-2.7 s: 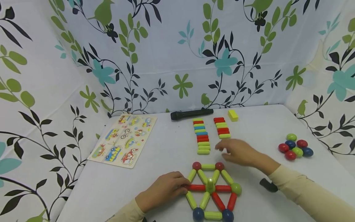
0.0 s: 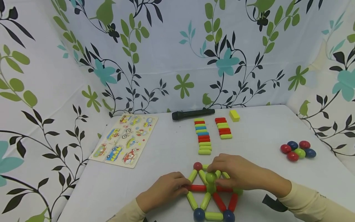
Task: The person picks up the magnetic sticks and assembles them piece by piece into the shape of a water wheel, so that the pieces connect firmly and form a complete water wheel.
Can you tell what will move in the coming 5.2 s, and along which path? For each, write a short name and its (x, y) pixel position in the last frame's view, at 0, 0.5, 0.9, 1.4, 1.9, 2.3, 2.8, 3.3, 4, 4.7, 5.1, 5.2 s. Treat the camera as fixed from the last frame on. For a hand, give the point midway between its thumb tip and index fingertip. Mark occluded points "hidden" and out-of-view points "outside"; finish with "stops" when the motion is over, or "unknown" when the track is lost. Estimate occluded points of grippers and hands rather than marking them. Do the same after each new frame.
lime green magnetic stick: (226, 137) (226, 137) (224, 137) (219, 142) (222, 162) stops
red magnetic stick: (225, 133) (225, 133) (225, 133) (225, 133) (225, 133) (225, 133) (222, 134) (224, 136) (214, 168) (215, 167) stops
right hand: (208, 179) (224, 139) (224, 140) (217, 144) (218, 163) (223, 146) (222, 135) (221, 138) (213, 168) (217, 165) unknown

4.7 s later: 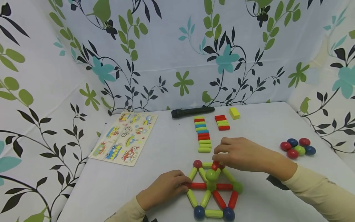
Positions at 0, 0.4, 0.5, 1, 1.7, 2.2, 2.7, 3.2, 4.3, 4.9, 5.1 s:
red magnetic ball: (286, 146) (286, 146) (284, 146) (276, 143) (223, 152) stops
red magnetic stick: (224, 128) (224, 128) (224, 128) (224, 128) (224, 128) (224, 128) (224, 128) (224, 128) (224, 133) (238, 181) (238, 181)

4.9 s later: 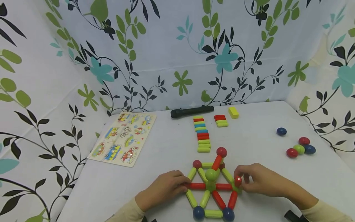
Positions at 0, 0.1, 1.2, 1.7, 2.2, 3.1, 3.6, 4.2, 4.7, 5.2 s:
lime green magnetic stick: (222, 125) (222, 125) (221, 126) (226, 127) (228, 171) (225, 174) stops
right hand: (232, 183) (232, 184) (221, 126) (225, 130) (224, 174) (222, 179) (222, 179) (242, 140) (277, 126) (276, 131)

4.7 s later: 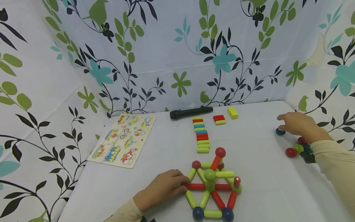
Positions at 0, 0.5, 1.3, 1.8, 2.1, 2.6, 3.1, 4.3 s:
blue magnetic ball: (280, 131) (279, 130) (245, 147) (239, 169) (239, 173) stops
right hand: (275, 126) (274, 131) (242, 148) (232, 172) (233, 177) (232, 178) (232, 178) (218, 124)

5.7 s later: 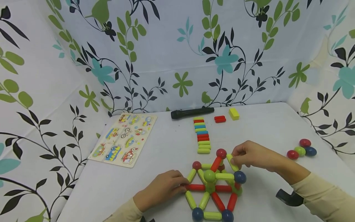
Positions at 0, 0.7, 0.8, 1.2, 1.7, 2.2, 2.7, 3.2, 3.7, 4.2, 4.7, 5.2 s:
lime green magnetic stick: (232, 163) (231, 164) (231, 164) (230, 165) (230, 164) (198, 158) stops
red magnetic stick: (220, 120) (220, 120) (220, 120) (220, 120) (220, 120) (220, 120) (220, 120) (220, 120) (220, 120) (220, 120) (217, 120) (219, 131)
left hand: (185, 187) (185, 187) (185, 187) (185, 187) (185, 187) (186, 181) (193, 169) (184, 183) (186, 199) stops
right hand: (228, 161) (226, 164) (226, 164) (225, 164) (225, 164) (240, 170) (233, 189) (225, 172) (215, 164) (220, 125) (218, 121) (217, 134)

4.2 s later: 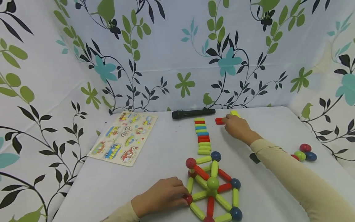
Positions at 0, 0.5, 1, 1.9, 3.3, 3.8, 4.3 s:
red magnetic stick: (220, 123) (219, 122) (221, 133) (238, 176) stops
red magnetic stick: (219, 120) (219, 120) (219, 120) (219, 120) (218, 120) (227, 141) (228, 176)
right hand: (221, 127) (219, 123) (218, 136) (232, 177) (218, 121) (226, 143) (227, 179)

